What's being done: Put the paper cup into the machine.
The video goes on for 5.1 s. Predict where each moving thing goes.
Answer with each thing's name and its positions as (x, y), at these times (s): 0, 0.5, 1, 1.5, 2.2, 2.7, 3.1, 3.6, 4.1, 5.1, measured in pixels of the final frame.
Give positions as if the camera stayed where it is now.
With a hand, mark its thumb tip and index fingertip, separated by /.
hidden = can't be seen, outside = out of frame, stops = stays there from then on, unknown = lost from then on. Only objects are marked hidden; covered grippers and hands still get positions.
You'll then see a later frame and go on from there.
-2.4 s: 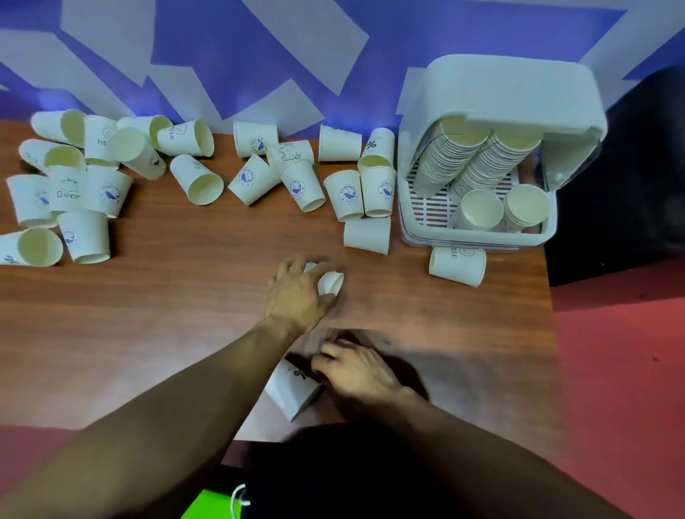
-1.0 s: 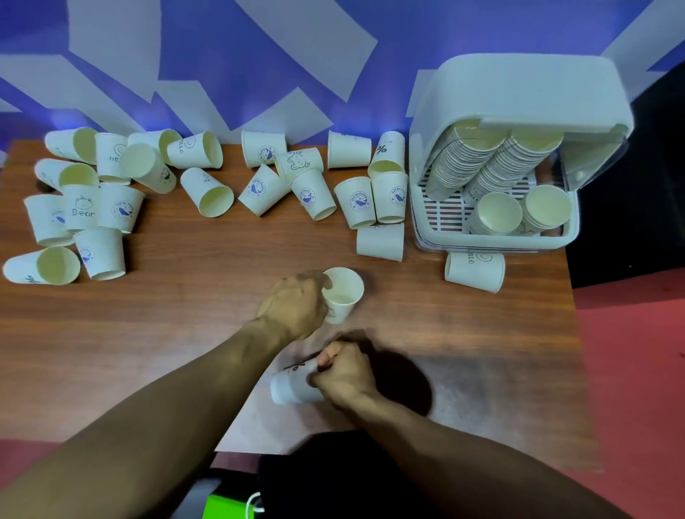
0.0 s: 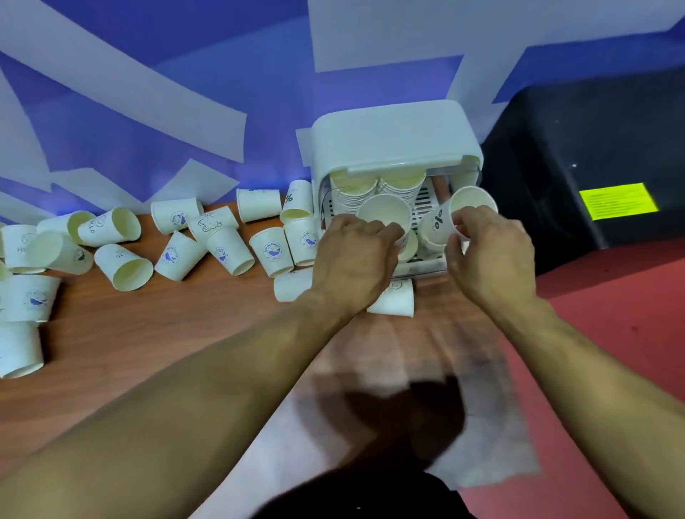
white paper cup: (384, 218) (399, 231) (399, 238) (401, 241) (401, 241) (401, 241) (401, 241) hidden hidden hidden
paper cup with percent sign: (455, 217) (442, 222) (438, 228) (439, 230) (439, 230) (439, 230) hidden hidden hidden hidden
white paper cup: (293, 286) (293, 286) (293, 286) (293, 286) (319, 295) (331, 269) (383, 225) (400, 226) (394, 236) (402, 243)
paper cup with HELLO smiley: (393, 297) (393, 297) (393, 297) (393, 297) (380, 302) (391, 292) (462, 222) (451, 222) (439, 231) (437, 233)
left hand: (391, 245)/(388, 247) (404, 250)/(397, 256) (414, 254)/(401, 262) (349, 266)/(347, 252) (330, 308)/(328, 290) (346, 287)/(334, 287) (406, 244)/(395, 243) (413, 241)/(404, 249) (416, 248)/(405, 251) (282, 269)/(275, 254)
right hand: (458, 239)/(458, 227) (440, 244)/(435, 241) (430, 246)/(431, 253) (420, 278)/(423, 273) (394, 304)/(403, 292) (404, 293)/(409, 277) (466, 236)/(470, 221) (441, 240)/(439, 230) (426, 243)/(428, 247) (317, 274)/(316, 251)

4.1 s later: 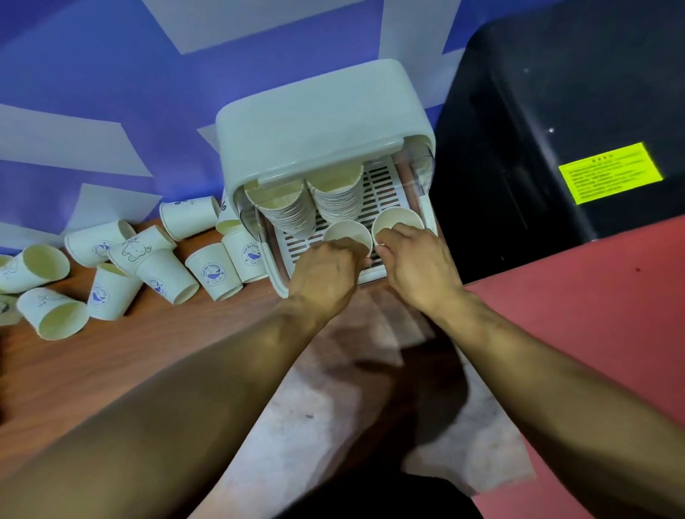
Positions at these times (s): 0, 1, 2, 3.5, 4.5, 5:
paper cup with blue logo: (214, 271) (214, 271) (225, 287) (337, 224) (347, 242) (341, 244)
paper cup with blue logo: (246, 254) (246, 254) (235, 246) (465, 199) (401, 229) (393, 228)
left hand: (369, 255)/(360, 257) (205, 310)/(199, 290) (209, 284)/(203, 254) (362, 250)/(355, 260) (358, 259)/(355, 269) (360, 266)/(354, 247)
right hand: (381, 247)/(384, 249) (245, 313)/(242, 283) (224, 266)/(225, 257) (453, 254)/(442, 226) (383, 245)/(392, 253) (372, 249)/(384, 247)

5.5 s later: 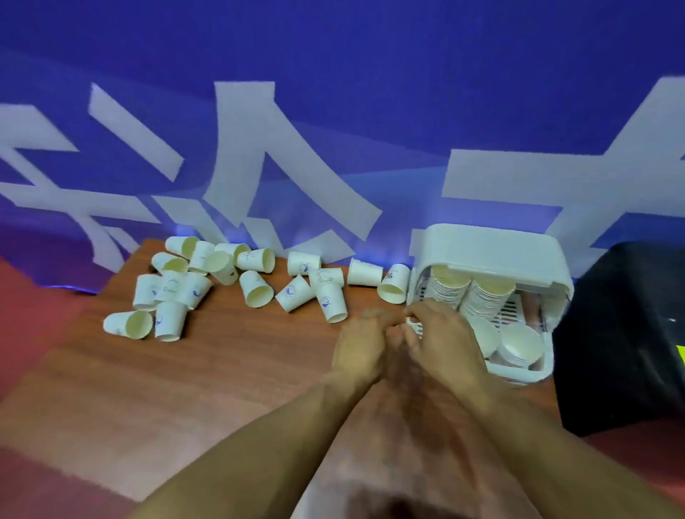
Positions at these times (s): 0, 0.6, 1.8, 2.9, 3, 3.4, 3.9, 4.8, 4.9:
paper cup with percent sign: (128, 324) (128, 324) (121, 340) (353, 265) (408, 269) (508, 284) (498, 304) (482, 323) (481, 322)
paper cup with blue logo: (170, 320) (170, 320) (147, 334) (394, 280) (457, 287) (584, 301) (564, 315) (522, 330) (522, 330)
left hand: (403, 329)/(406, 316) (166, 332)/(162, 322) (112, 336)/(122, 320) (361, 288)/(345, 296) (417, 293)/(403, 302) (531, 302)/(506, 301) (513, 326)/(493, 324) (482, 343)/(479, 344) (482, 343)/(479, 344)
right hand: (406, 328)/(405, 317) (203, 320)/(206, 303) (140, 333)/(152, 316) (398, 296)/(399, 298) (457, 303)/(459, 305) (576, 314)/(580, 317) (550, 346)/(561, 343) (507, 368)/(507, 363) (506, 371)/(506, 364)

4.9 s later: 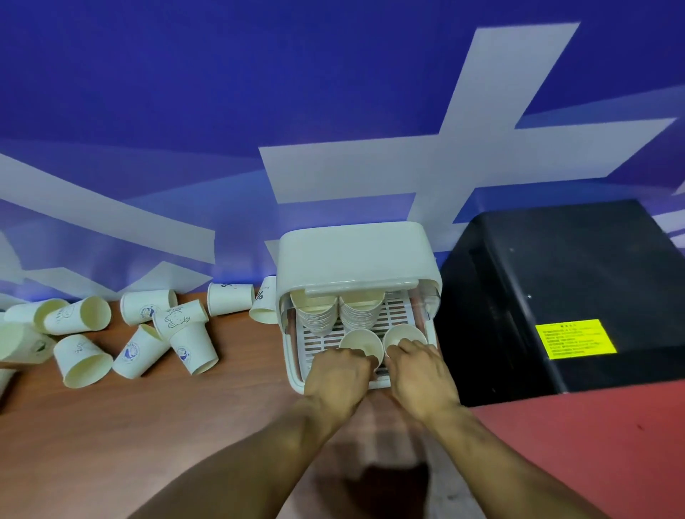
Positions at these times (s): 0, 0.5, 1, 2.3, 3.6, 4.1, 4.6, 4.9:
paper cup with blue logo: (405, 341) (374, 378) (321, 442) (321, 442) (321, 442) hidden hidden hidden
paper cup with blue logo: outside outside outside outside outside (298, 352) (354, 350) (358, 349)
paper cup with Beer print: outside outside outside outside (55, 357) (409, 344) (413, 337) (405, 340)
left hand: (368, 364)/(367, 362) (336, 387)/(336, 350) (32, 472)/(21, 429) outside outside (302, 390)/(314, 385) (352, 378)/(363, 371) (354, 372)/(371, 356)
right hand: (399, 383)/(397, 378) (339, 374)/(340, 359) (28, 464)/(38, 426) outside (23, 412)/(9, 403) (396, 389)/(391, 378) (407, 370)/(403, 359) (396, 365)/(396, 359)

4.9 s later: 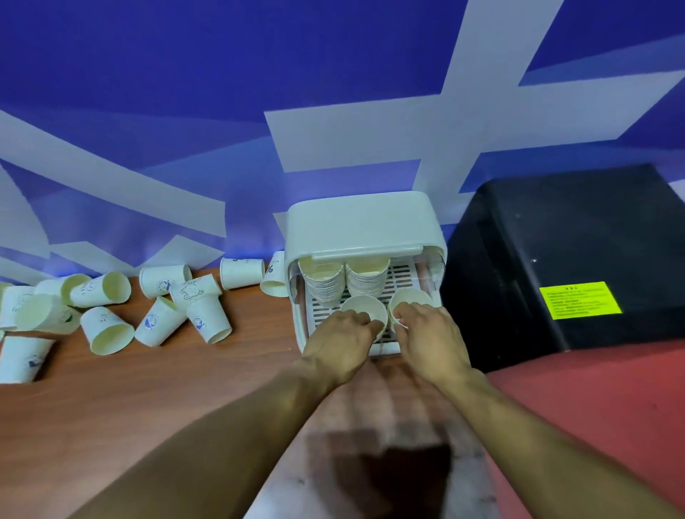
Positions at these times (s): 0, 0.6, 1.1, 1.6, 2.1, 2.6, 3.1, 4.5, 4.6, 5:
paper cup with blue logo: (159, 322) (159, 322) (159, 322) (159, 322) (161, 311) (185, 341) (168, 382) (368, 305) stops
paper cup with blue logo: (209, 319) (209, 319) (209, 319) (209, 319) (209, 319) (205, 334) (215, 356) (420, 299) (419, 300) (413, 300)
left hand: (360, 335)/(377, 321) (370, 330)/(374, 325) (352, 330)/(351, 310) (134, 365)/(137, 347) (138, 326)/(145, 307) (156, 328)/(155, 319) (147, 364)/(144, 351) (391, 313)/(381, 313) (395, 315)/(383, 316) (376, 340)/(371, 335)
right hand: (401, 330)/(401, 324) (393, 326)/(395, 322) (374, 327)/(372, 311) (187, 361)/(180, 343) (180, 331)/(188, 298) (197, 339)/(192, 309) (201, 362)/(210, 351) (416, 313)/(421, 316) (413, 317)/(419, 320) (405, 320)/(408, 324)

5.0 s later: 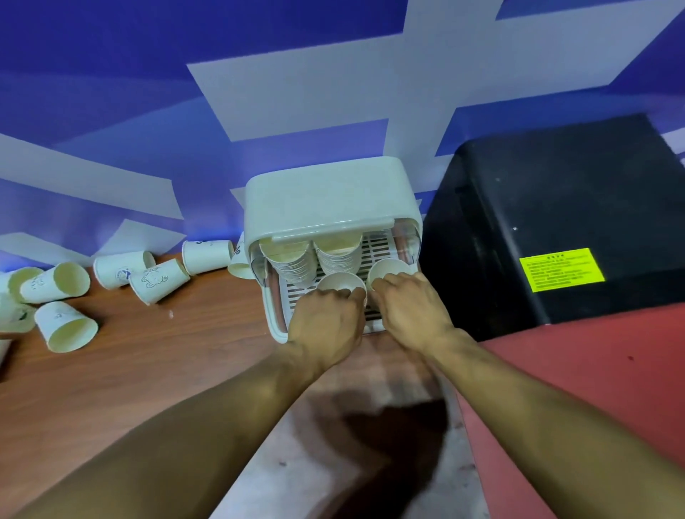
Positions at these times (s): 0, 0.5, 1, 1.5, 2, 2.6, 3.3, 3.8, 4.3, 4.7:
paper cup with blue logo: (389, 277) (385, 276) (386, 276) (383, 282) (380, 289) stops
paper cup with blue logo: outside outside outside outside outside outside (42, 377) (59, 370) (249, 287) (322, 264)
paper cup with dark print: (65, 326) (65, 326) (65, 326) (65, 326) (65, 326) (63, 321) (89, 335) (111, 338) (335, 286) (407, 254)
left hand: (349, 322)/(344, 318) (363, 298)/(352, 309) (363, 307)/(354, 314) (308, 328)/(304, 313) (12, 416)/(8, 390) outside outside outside (239, 339)/(221, 342) (334, 303)/(332, 298)
right hand: (380, 299)/(384, 303) (372, 293)/(378, 302) (371, 290)/(378, 302) (325, 313)/(329, 301) (16, 417)/(21, 390) outside (14, 361)/(20, 348) (35, 379)/(9, 366) (316, 349)/(297, 323) (408, 302)/(400, 260)

